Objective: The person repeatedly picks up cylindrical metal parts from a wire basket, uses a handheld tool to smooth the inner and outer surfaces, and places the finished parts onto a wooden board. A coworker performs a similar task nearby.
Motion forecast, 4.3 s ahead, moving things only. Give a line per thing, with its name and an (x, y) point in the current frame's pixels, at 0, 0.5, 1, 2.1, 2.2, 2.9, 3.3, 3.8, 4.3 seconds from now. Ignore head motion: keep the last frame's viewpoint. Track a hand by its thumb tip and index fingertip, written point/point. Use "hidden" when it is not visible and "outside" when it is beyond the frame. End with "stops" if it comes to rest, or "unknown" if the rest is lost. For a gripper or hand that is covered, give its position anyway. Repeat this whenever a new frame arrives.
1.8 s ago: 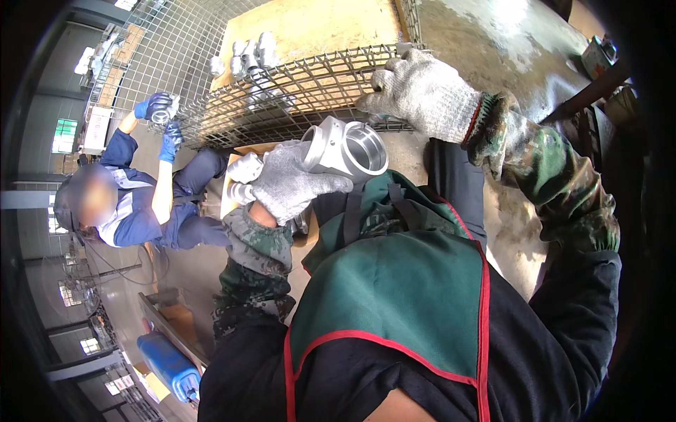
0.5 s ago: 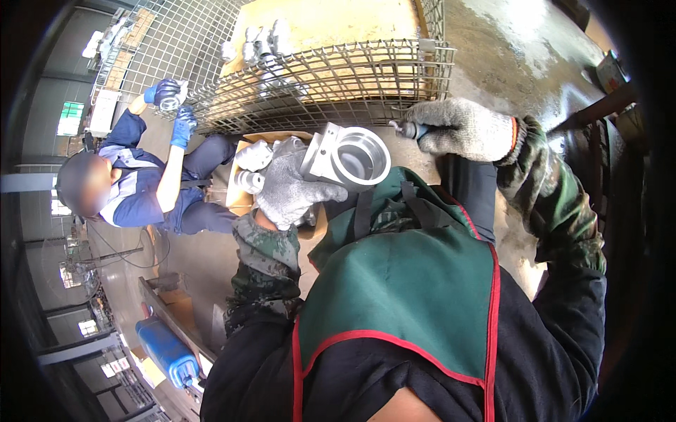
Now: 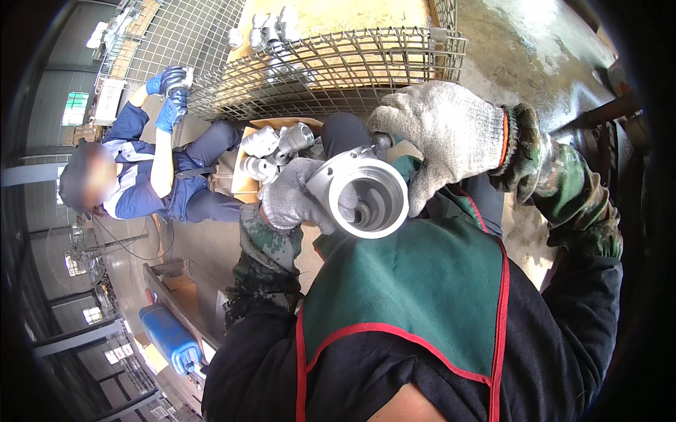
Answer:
deburring tool with blue handle: (384, 140) (380, 159) (392, 141) (411, 79) (412, 81) (393, 81) (381, 81) (384, 97) (396, 111)
silver cylindrical metal housing: (357, 193) (357, 201) (344, 178) (356, 91) (357, 93) (342, 82) (349, 98) (352, 120) (354, 125)
left hand: (330, 228)/(348, 182) (328, 242)/(344, 196) (330, 209)/(332, 152) (377, 118)/(341, 99) (379, 115)/(346, 99) (371, 94)/(334, 88) (365, 116)/(349, 101) (370, 131)/(355, 124) (363, 130)/(361, 124)
right hand: (414, 209)/(382, 125) (420, 222)/(379, 141) (395, 175)/(379, 130) (383, 107)/(397, 88) (390, 102)/(403, 82) (370, 84)/(401, 87) (380, 120)/(383, 73) (390, 134)/(384, 81) (406, 115)/(388, 93)

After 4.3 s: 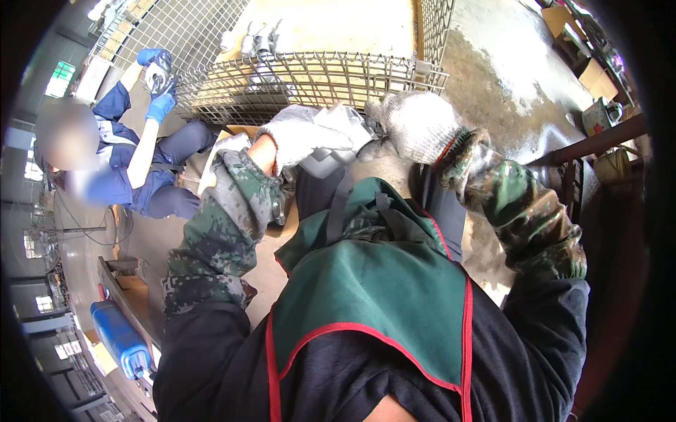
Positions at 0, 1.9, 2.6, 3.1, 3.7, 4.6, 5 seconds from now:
deburring tool with blue handle: (377, 127) (344, 124) (317, 121) (297, 112) (351, 118) (303, 20) (280, 56)
silver cylindrical metal housing: (336, 135) (315, 92) (264, 127) (275, 152) (227, 192) hidden hidden
left hand: (345, 140)/(342, 136) (306, 122)/(309, 113) (250, 147)/(242, 120) (258, 163)/(252, 141) (218, 189)/(218, 183) (232, 38)/(228, 40) (232, 40)/(235, 49)
right hand: (385, 132)/(372, 110) (335, 139)/(341, 109) (320, 131)/(318, 110) (301, 121)/(297, 109) (347, 130)/(347, 121) (308, 29)/(307, 21) (284, 57)/(284, 58)

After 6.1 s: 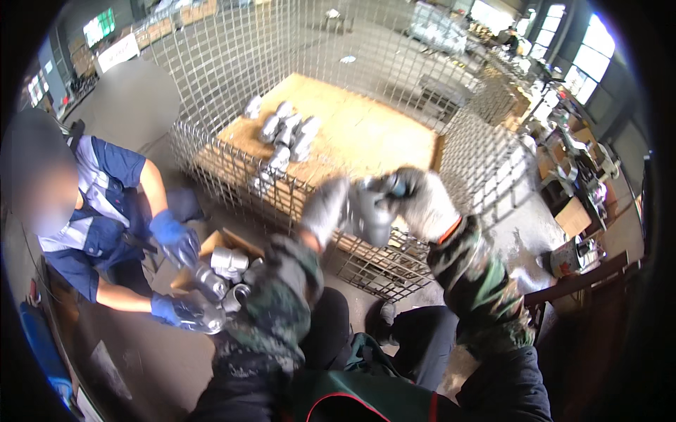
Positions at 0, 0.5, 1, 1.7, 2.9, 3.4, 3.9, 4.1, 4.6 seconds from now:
deburring tool with blue handle: (395, 188) (432, 310) (457, 338) (432, 353) (415, 344) (407, 352) (405, 368) (415, 363) (414, 383)
silver cylindrical metal housing: (367, 211) (398, 353) (409, 368) (418, 378) (405, 366) (399, 366) (396, 370) (388, 387) (383, 402)
left hand: (340, 177)/(342, 181) (356, 289)/(369, 280) (381, 326)/(370, 314) (413, 345)/(389, 332) (392, 370)/(393, 341) (394, 372)/(386, 348) (391, 379)/(381, 357) (373, 389)/(359, 364) (370, 393)/(360, 366)
right hand: (380, 205)/(381, 191) (425, 315)/(424, 294) (458, 348)/(466, 331) (463, 346)/(468, 333) (397, 374)/(414, 336) (385, 382)/(409, 347) (391, 389)/(401, 363) (397, 403)/(414, 361) (401, 418)/(416, 378)

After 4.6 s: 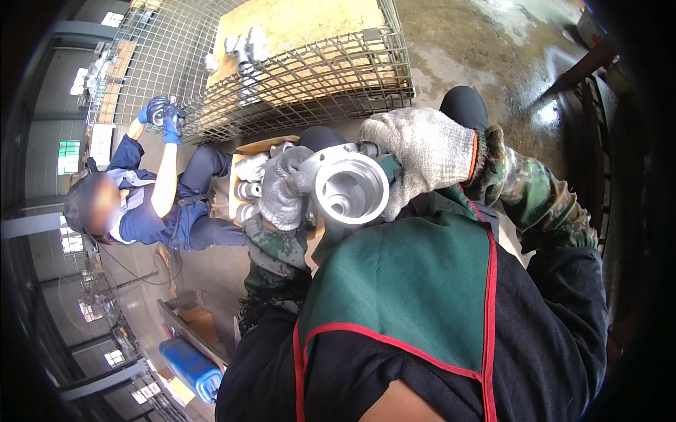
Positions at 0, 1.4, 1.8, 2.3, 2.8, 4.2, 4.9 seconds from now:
deburring tool with blue handle: (370, 150) (383, 142) (381, 126) (373, 123) (391, 121) (367, 118) (376, 143)
silver cylindrical metal housing: (345, 186) (339, 174) (318, 142) (331, 154) (342, 142) (339, 133) (341, 159)
left hand: (304, 173)/(318, 160) (285, 155)/(310, 141) (284, 135)/(295, 127) (284, 148)/(315, 128) (342, 165)/(324, 135) (363, 147)/(333, 130) (338, 158)/(328, 152)
right hand: (388, 205)/(369, 144) (379, 188)/(384, 137) (364, 171)/(382, 127) (365, 170)/(376, 123) (377, 165)/(391, 119) (376, 144)/(373, 114) (385, 166)/(382, 138)

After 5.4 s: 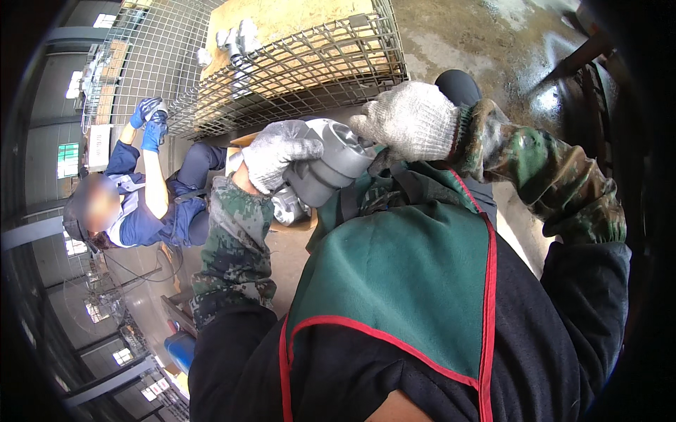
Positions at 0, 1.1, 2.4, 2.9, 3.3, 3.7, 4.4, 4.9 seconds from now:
deburring tool with blue handle: (367, 138) (360, 117) hidden (359, 155) (385, 144) (372, 125) (331, 124) (300, 124)
silver cylindrical metal housing: (330, 158) (319, 137) (309, 154) (293, 160) (267, 194) (287, 182) (250, 139) (247, 153)
left hand: (314, 144)/(313, 144) (334, 178)/(316, 137) (332, 179)/(306, 145) (299, 174)/(273, 157) (264, 188)/(261, 185) (282, 175)/(285, 174) (267, 171)/(243, 157) (245, 175)/(234, 165)
right hand: (374, 161)/(364, 125) (359, 168)/(367, 121) (347, 178)/(358, 136) (351, 178)/(361, 153) (381, 163)/(389, 151) (365, 141)/(376, 133) (278, 136)/(278, 126) (306, 139)/(288, 115)

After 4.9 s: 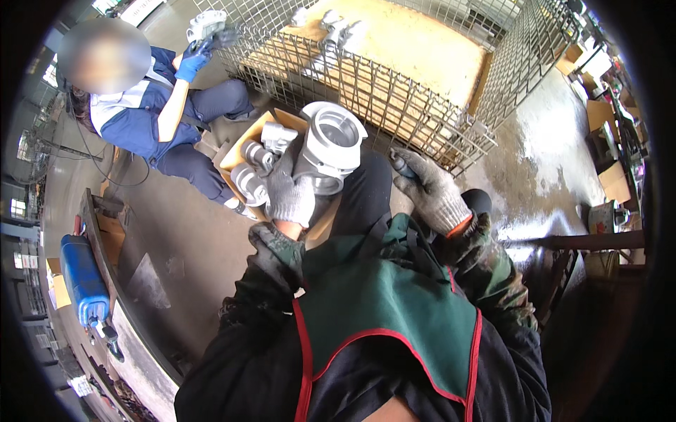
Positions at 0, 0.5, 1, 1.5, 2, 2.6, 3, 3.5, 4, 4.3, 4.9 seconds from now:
deburring tool with blue handle: (404, 168) (398, 172) (396, 178) (384, 187) (388, 173) (396, 184) (425, 203) (433, 159) (439, 91) (422, 58) (406, 40)
silver cylindrical metal housing: (330, 146) (336, 160) (341, 168) (350, 186) (340, 190) (325, 176) (285, 203) (301, 194) hidden hidden hidden
left hand: (314, 163)/(304, 143) (314, 171)/(310, 139) (319, 172)/(317, 150) (320, 188)/(328, 165) (309, 191)/(320, 166) (302, 180)/(304, 160) (274, 199)/(267, 199) (298, 191)/(292, 185) (332, 149)/(325, 130) (354, 90)/(344, 73) (323, 25)/(318, 27)
right hand: (399, 182)/(399, 152) (402, 187)/(403, 163) (405, 196)/(405, 174) (405, 187)/(401, 176) (397, 186)/(397, 174) (407, 195)/(403, 197) (421, 209)/(417, 201) (431, 177)/(427, 161) (436, 105)/(436, 90) (424, 71)/(423, 62) (409, 48)/(410, 43)

